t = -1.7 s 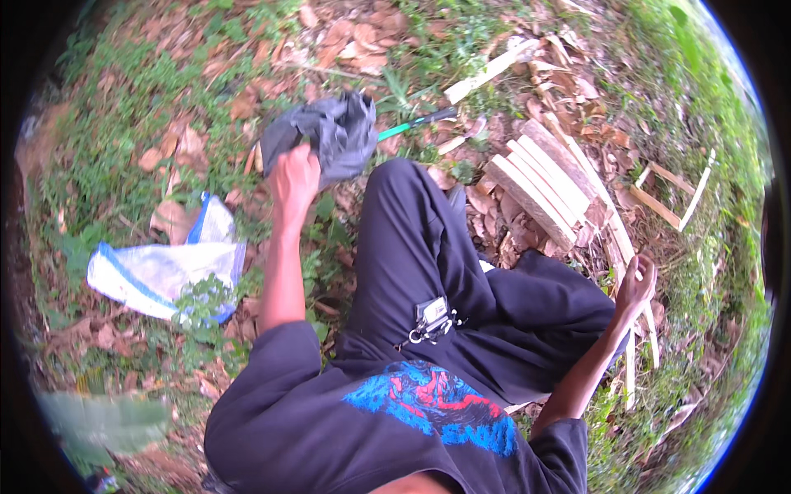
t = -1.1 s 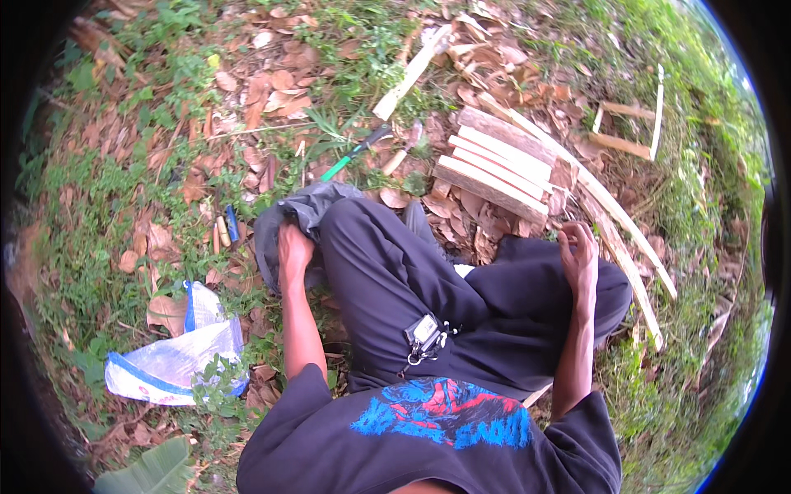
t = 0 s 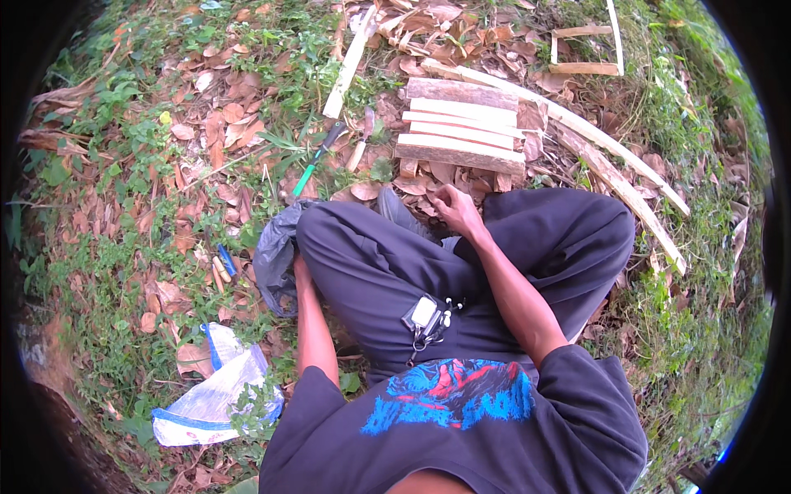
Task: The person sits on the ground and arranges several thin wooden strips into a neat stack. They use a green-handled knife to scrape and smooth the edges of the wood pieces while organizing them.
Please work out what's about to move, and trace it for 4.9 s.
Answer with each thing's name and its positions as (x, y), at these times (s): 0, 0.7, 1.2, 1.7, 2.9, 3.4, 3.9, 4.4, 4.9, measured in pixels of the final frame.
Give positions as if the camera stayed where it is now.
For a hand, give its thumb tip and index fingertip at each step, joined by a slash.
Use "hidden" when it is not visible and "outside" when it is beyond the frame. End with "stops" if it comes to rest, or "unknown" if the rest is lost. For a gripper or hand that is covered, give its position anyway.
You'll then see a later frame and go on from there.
left hand: (307, 243)/(311, 240) (306, 246)/(312, 243) (303, 252)/(307, 250) (302, 255)/(301, 254) (254, 289)/(248, 279) (236, 278)/(233, 271) (368, 153)/(365, 145) (396, 152)/(394, 150) (399, 155)/(396, 153)
right hand: (435, 198)/(440, 197) (491, 148)/(492, 146) (509, 144)/(512, 143) (511, 144)/(513, 142) (502, 144)/(502, 143) (500, 143)/(500, 143) (509, 143)/(509, 141) (417, 155)/(414, 146) (419, 167)/(412, 151)

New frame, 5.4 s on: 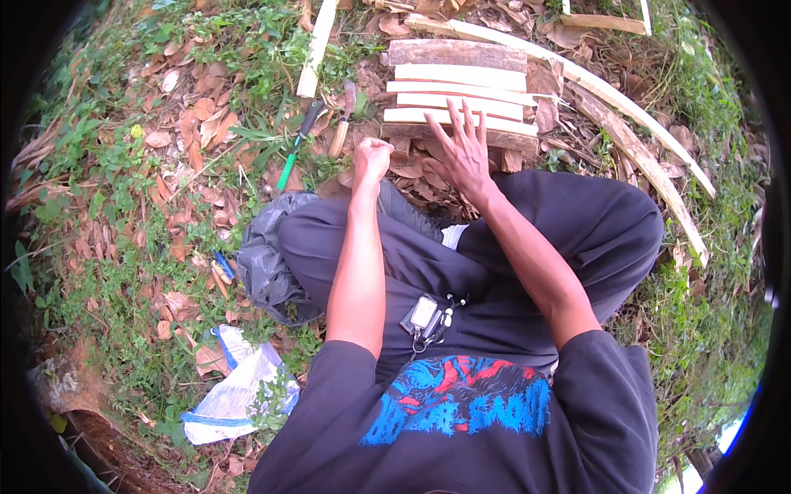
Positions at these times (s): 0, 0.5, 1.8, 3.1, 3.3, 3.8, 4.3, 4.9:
bark-edged wooden slat: (455, 127) (455, 127) (450, 109) (392, 119) (391, 117) (392, 116) (445, 112) (415, 93)
bunch of pale wooden slats: (460, 80) (460, 80) (453, 66) (462, 79) (461, 73) (550, 50) (572, 79) (572, 79)
left hand: (386, 147)/(384, 146) (394, 144)/(391, 144) (430, 108)/(437, 124) (389, 105)/(387, 120) (392, 104)/(389, 120) (392, 100)/(389, 122) (439, 102)/(435, 126) (399, 83)/(400, 109)
right hand: (431, 158)/(432, 113) (502, 158)/(536, 118) (452, 71)/(461, 25) (467, 121)/(462, 57) (473, 110)/(464, 53) (550, 68)/(577, 46) (503, 139)/(536, 106) (501, 150)/(523, 146)

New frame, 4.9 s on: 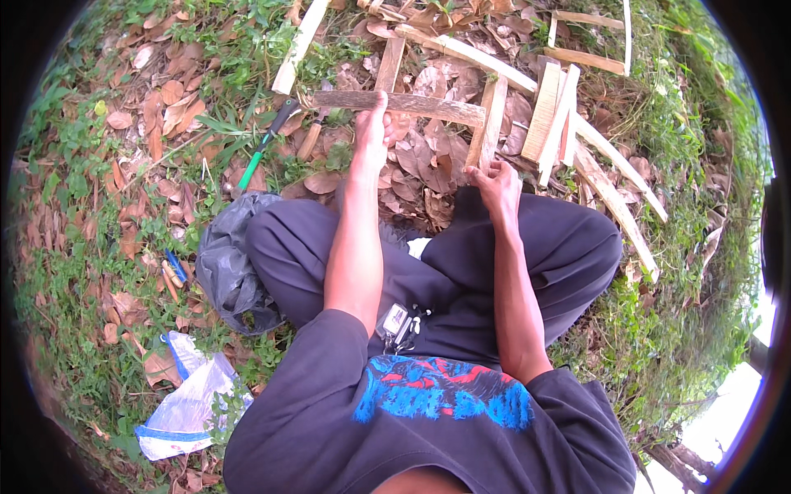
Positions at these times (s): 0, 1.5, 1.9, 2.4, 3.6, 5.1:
bark-edged wooden slat: (399, 104) (391, 106) (413, 113) (423, 119) (402, 120) (434, 133)
short brown wooden plank: (487, 125) (463, 76) (498, 107) (487, 117) stops
left hand: (383, 92)/(378, 118) (364, 100)/(372, 115) (395, 103)/(388, 125) (408, 108)/(399, 130) (351, 110)/(354, 102) (362, 116)/(359, 112)
right hand: (471, 168)/(491, 166) (456, 117)/(483, 108) (471, 137)/(498, 133) (464, 158)/(486, 147) (437, 134)/(439, 118) (385, 122)/(386, 111)

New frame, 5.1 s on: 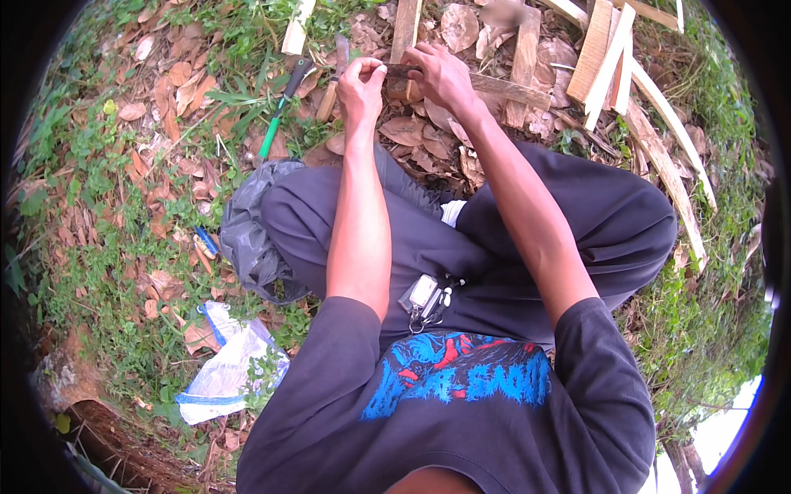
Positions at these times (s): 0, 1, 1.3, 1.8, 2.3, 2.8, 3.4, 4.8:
green-handled hammer: (281, 112) (281, 112) (281, 112) (281, 112) (281, 112) (281, 112) (281, 112) (190, 187)
left hand: (383, 68)/(379, 64) (386, 69)/(383, 64) (386, 68)/(383, 62) (389, 68)/(386, 61) (386, 68)/(382, 63) (384, 68)/(381, 61) (386, 69)/(382, 65) (196, 206)/(202, 165)
right hand: (411, 73)/(409, 61) (402, 72)/(394, 60) (401, 72)/(396, 59) (401, 71)/(397, 59) (398, 73)/(397, 63) (400, 72)/(396, 61) (394, 71)/(393, 61) (395, 70)/(398, 67)

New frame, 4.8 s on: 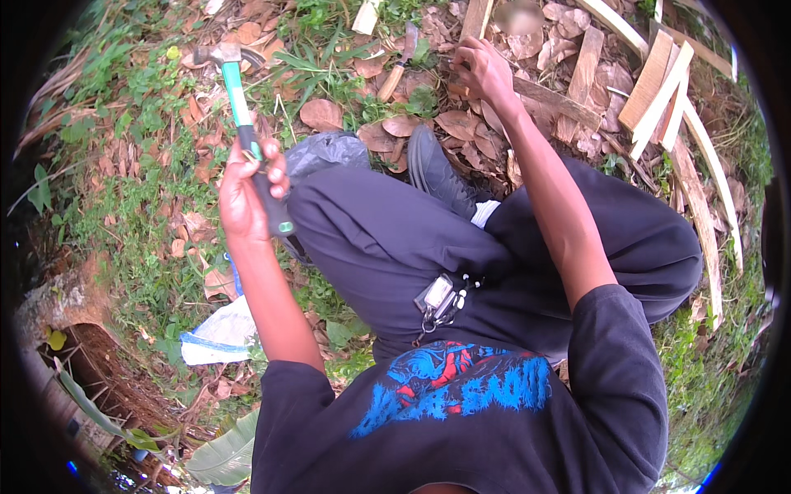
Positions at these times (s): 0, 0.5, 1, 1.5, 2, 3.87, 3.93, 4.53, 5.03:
green-handled hammer: (247, 133) (373, 88) (430, 117) (438, 118) (425, 113) (443, 125) stops
left hand: (249, 151)/(261, 117) (370, 113)/(381, 108) (425, 119)/(441, 129) (434, 117)/(449, 129) (423, 118)/(439, 126) (440, 125)/(451, 137) (440, 125)/(450, 137) (436, 120)/(447, 131) (442, 119)/(451, 129)
right hand: (459, 66)/(462, 63) (461, 66)/(456, 61) (459, 64)/(459, 64) (460, 64)/(457, 61) (457, 66)/(460, 56) (482, 79)/(500, 73) (482, 79)/(500, 75) (475, 74)/(493, 65) (474, 75)/(493, 67)

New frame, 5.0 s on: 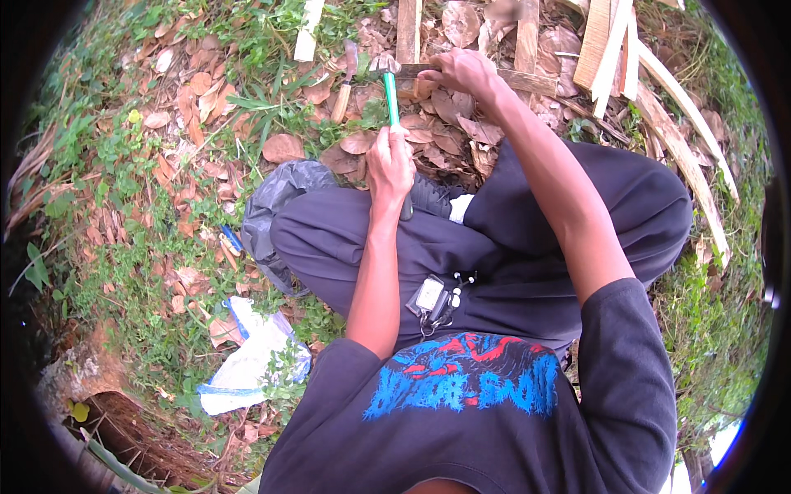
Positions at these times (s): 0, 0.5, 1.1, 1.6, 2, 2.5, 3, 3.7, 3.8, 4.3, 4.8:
green-handled hammer: (394, 127) (387, 122) (394, 121) (394, 119) (387, 117) (365, 99) (325, 96) (336, 101) (341, 102) (341, 102) (345, 111)
left hand: (394, 128)/(407, 135) (388, 129)/(403, 132) (398, 128)/(407, 131) (395, 115)/(402, 123) (390, 117)/(389, 128) (365, 110)/(369, 120) (333, 97)/(328, 97) (339, 104)/(342, 90) (346, 105)/(346, 107) (348, 106)/(345, 93) (352, 111)/(345, 101)

